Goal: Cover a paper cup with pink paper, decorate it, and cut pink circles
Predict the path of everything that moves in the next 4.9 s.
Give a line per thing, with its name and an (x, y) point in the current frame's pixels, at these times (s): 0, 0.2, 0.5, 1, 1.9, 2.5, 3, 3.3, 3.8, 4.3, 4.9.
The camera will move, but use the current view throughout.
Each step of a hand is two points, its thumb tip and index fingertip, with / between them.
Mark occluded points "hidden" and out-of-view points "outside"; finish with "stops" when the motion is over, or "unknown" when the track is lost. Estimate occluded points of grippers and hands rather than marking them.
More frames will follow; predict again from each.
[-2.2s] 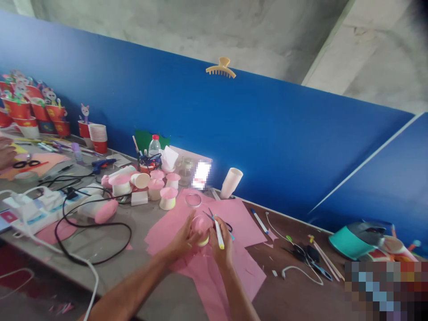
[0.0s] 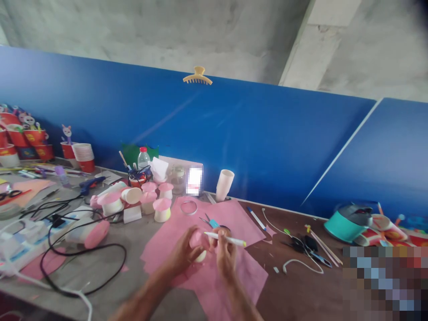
white marker with yellow end: (225, 239) (224, 239) (221, 240) (220, 242) (220, 244) (221, 243) (219, 244) (218, 243) (220, 243) (219, 242) (222, 240)
right hand: (221, 229)/(213, 238) (218, 230)/(212, 235) (212, 234)/(209, 236) (211, 235)/(207, 240) (210, 237)/(208, 247) (212, 235)/(208, 241) (210, 235)/(206, 240) (209, 237)/(205, 241) (210, 235)/(207, 242) (210, 235)/(206, 243) (213, 232)/(210, 241)

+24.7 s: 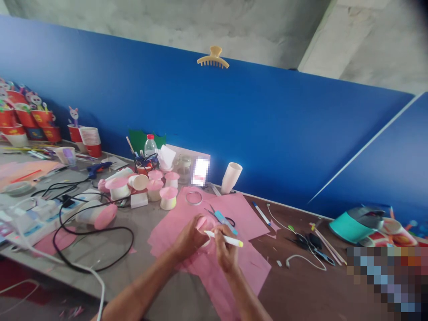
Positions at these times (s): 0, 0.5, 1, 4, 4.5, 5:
white marker with yellow end: (224, 238) (227, 234) (230, 229) (237, 224) (236, 226) (221, 242)
light blue glue stick: (225, 223) (225, 223) (225, 223) (230, 211) (230, 211) (216, 220)
right hand: (219, 228)/(212, 235) (220, 222)/(217, 215) (223, 221)/(226, 213) (233, 218)/(234, 210) (232, 218)/(232, 210) (214, 234)/(217, 220)

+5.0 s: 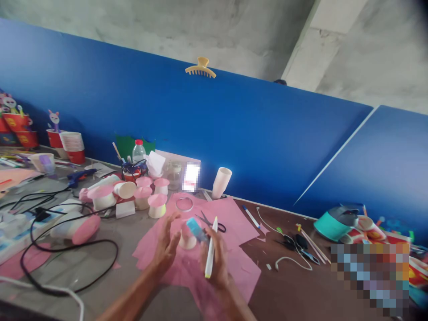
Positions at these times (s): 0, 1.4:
white marker with yellow end: (211, 250) (218, 238)
light blue glue stick: (197, 230) (175, 236)
left hand: (179, 228)/(180, 217) (159, 215)/(167, 224)
right hand: (205, 241)/(207, 227) (212, 232)/(214, 221)

